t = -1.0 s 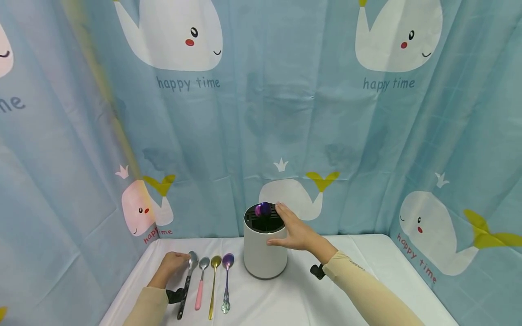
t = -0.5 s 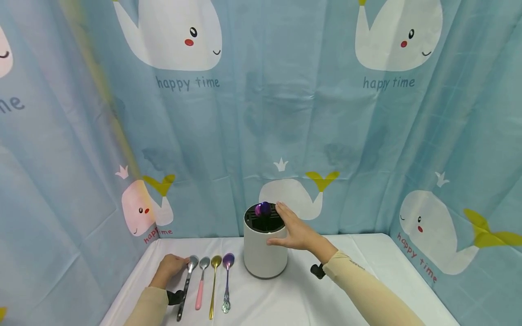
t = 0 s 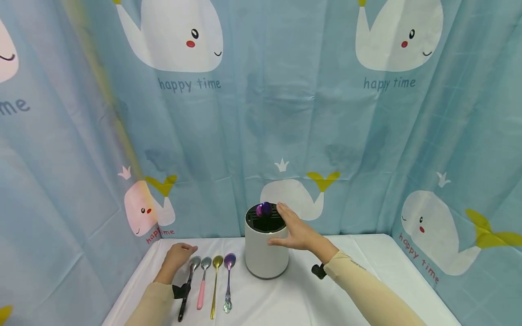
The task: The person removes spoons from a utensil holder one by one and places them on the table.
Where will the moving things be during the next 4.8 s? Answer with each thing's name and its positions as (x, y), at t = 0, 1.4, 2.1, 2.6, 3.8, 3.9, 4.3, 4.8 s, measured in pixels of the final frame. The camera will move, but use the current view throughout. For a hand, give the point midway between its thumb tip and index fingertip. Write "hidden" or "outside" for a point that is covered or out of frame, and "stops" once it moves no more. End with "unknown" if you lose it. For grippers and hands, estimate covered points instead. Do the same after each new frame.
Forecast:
iridescent magenta spoon with blue handle: (260, 211) (260, 211) (260, 205) (252, 197) (231, 199) (229, 201) (212, 222) (197, 243)
left hand: (186, 253) (252, 217) (252, 211) (241, 199) (207, 188) (204, 189) (197, 203) (187, 222)

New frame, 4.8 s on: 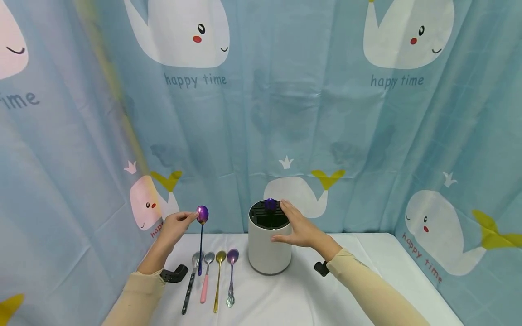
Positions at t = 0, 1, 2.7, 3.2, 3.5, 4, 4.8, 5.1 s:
iridescent magenta spoon with blue handle: (201, 238) (184, 267) (183, 280) stops
left hand: (191, 217) (178, 242) (171, 260) (174, 254) (187, 240) (217, 222) (252, 207) (258, 210)

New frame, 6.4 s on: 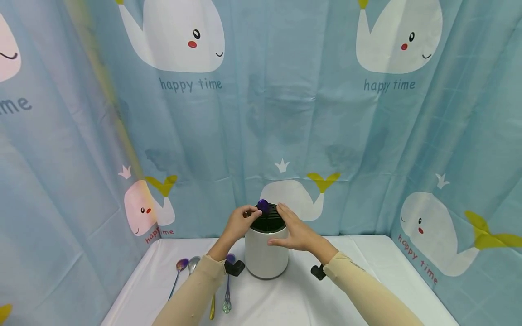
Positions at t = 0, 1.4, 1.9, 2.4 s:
dark purple long spoon: (263, 206) (239, 199) (228, 201) (208, 219)
left hand: (255, 215) (223, 196) (206, 191) (192, 203)

